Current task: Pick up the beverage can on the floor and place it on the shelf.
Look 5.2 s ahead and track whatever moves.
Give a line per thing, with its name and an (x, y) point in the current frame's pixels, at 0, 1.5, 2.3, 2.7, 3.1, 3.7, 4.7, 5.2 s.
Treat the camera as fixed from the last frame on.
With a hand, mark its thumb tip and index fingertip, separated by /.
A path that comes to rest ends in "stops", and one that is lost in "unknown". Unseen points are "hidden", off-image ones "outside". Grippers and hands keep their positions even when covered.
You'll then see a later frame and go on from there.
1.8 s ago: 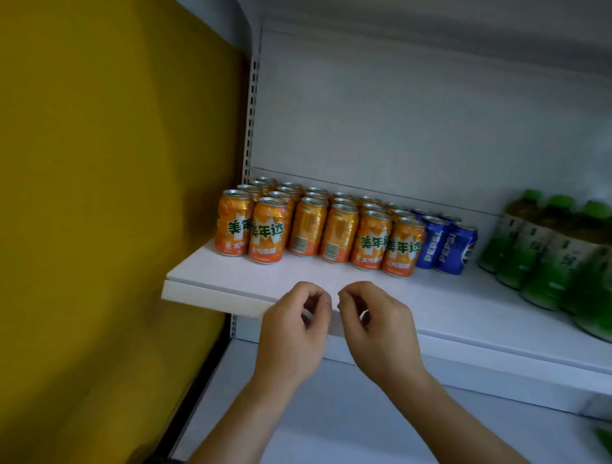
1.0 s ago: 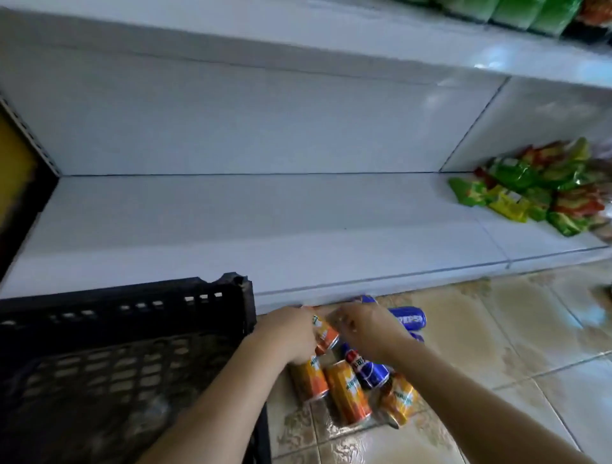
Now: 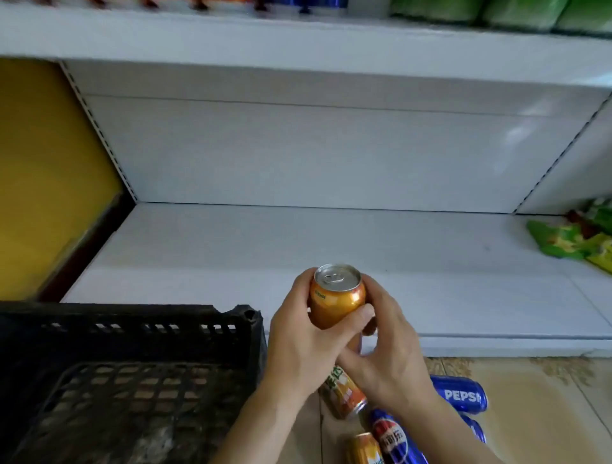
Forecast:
orange Mirinda can: (337, 304) outside outside stops
orange Mirinda can: (342, 390) (342, 390) (342, 390) (342, 390) (331, 374) (306, 292) outside outside
left hand: (369, 311)/(341, 274) (51, 11)/(16, 25) (131, 58)/(147, 80) (307, 348)/(322, 345) (322, 373)/(316, 371) (342, 291)/(298, 270) outside outside
right hand: (324, 336)/(350, 276) outside outside (342, 327)/(335, 322) (340, 393)/(347, 373) (317, 321)/(311, 288) (191, 22)/(206, 26) (190, 29)/(205, 24)

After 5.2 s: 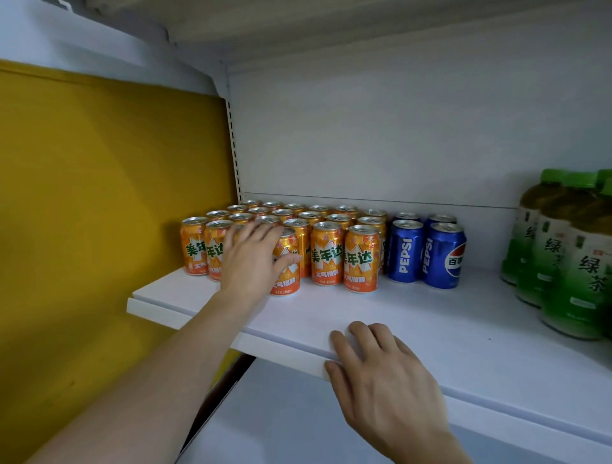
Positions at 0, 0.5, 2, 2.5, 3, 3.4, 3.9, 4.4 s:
orange Mirinda can: hidden hidden outside (369, 460) (331, 293) (317, 272) (315, 266) (314, 265)
left hand: (299, 250)/(278, 225) (329, 345)/(332, 344) unknown
right hand: (335, 360)/(344, 343) (356, 364)/(353, 359) outside outside/(396, 409) (315, 319)/(343, 273) (303, 293)/(329, 263) (314, 287)/(334, 270) outside

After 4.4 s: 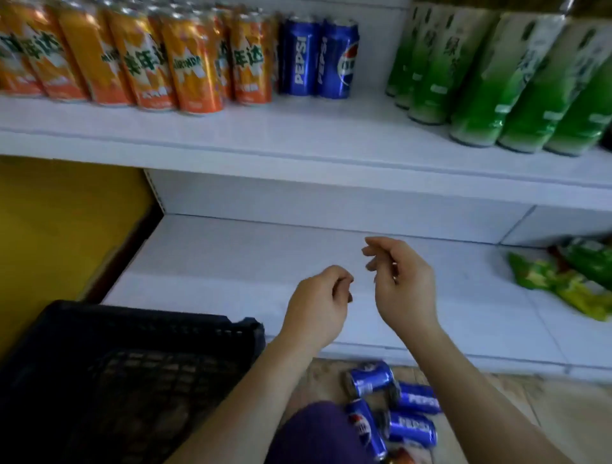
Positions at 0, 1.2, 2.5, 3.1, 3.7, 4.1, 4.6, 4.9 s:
orange Mirinda can: (402, 457) outside (302, 100) (243, 65) stops
blue Pepsi can: (365, 430) (365, 430) (365, 430) (365, 430) (365, 430) (365, 430) (362, 418) (354, 415)
left hand: (344, 280)/(353, 281) outside (235, 129)/(239, 130) (247, 141)/(220, 85) (245, 133)/(224, 102) (346, 285)/(352, 296) (349, 417)/(349, 424) (351, 412)/(350, 414)
right hand: (386, 259)/(368, 241) (429, 440)/(442, 453) (279, 102)/(326, 49) (216, 61)/(262, 38) (262, 68)/(270, 66) (396, 269)/(383, 257) (360, 429)/(371, 419) (347, 428)/(361, 410)

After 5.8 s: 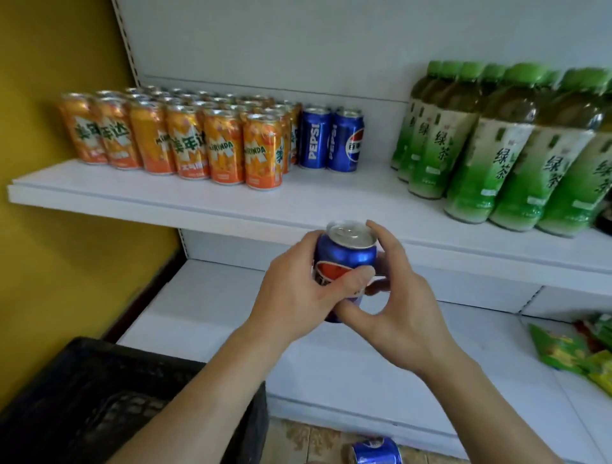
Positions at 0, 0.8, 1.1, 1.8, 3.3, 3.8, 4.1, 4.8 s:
blue Pepsi can: (343, 270) (305, 149) stops
blue Pepsi can: hidden hidden hidden hidden outside (399, 365) (391, 288) (348, 162)
left hand: (367, 272)/(349, 246) (304, 219)/(273, 218) (303, 219)/(268, 204) (299, 196)/(294, 217) outside (404, 396)/(394, 359) (379, 297)/(378, 265) (339, 231)/(316, 217)
right hand: (338, 305)/(363, 224) (297, 160)/(325, 131) (297, 159)/(329, 127) (359, 167)/(350, 164) outside (387, 384)/(409, 347) (379, 293)/(405, 251) (331, 159)/(361, 136)

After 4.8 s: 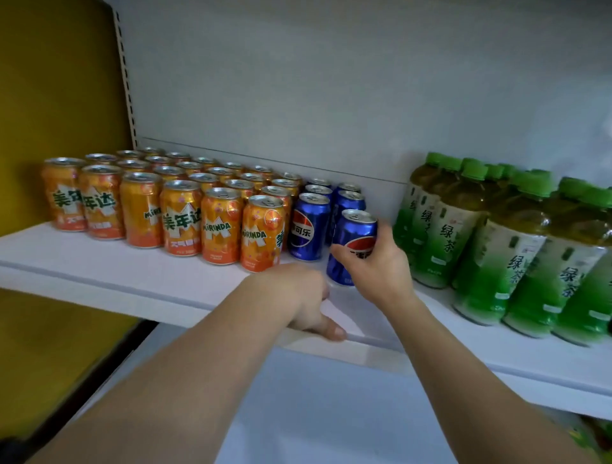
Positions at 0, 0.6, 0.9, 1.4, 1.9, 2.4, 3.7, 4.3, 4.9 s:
blue Pepsi can: (352, 248) (346, 232) stops
blue Pepsi can: outside outside outside outside outside outside (360, 394) (308, 249) (303, 238)
left hand: (344, 333)/(316, 306) (344, 326)/(307, 305) (344, 327)/(310, 308) (344, 328)/(323, 295) outside outside (371, 415)/(345, 389) (297, 284)/(285, 256) (282, 263)/(272, 255)
right hand: (335, 246)/(366, 221) (327, 236)/(365, 208) (327, 238)/(365, 208) (353, 254)/(370, 237) (433, 449)/(422, 441) outside (349, 394)/(377, 319) (289, 242)/(324, 209) (288, 248)/(334, 208)

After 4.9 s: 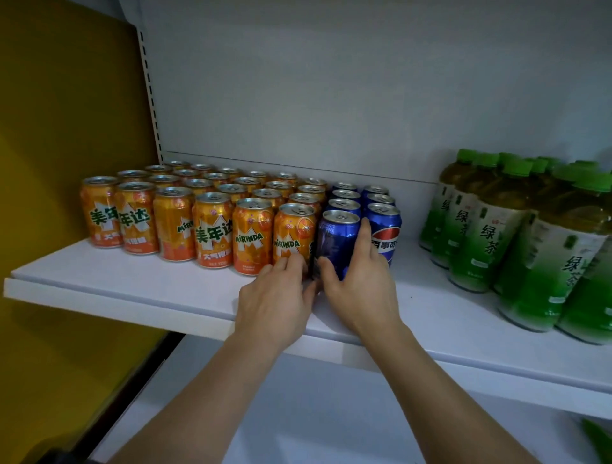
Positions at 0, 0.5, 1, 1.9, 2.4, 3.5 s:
blue Pepsi can: outside outside outside outside outside (412, 277)
left hand: (317, 273)/(306, 265) (319, 275)/(311, 276) (455, 450)/(445, 462) outside outside (387, 329)/(354, 286)
right hand: (321, 257)/(367, 213) (337, 265)/(374, 236) (518, 434)/(494, 396) outside outside (382, 267)/(418, 237)

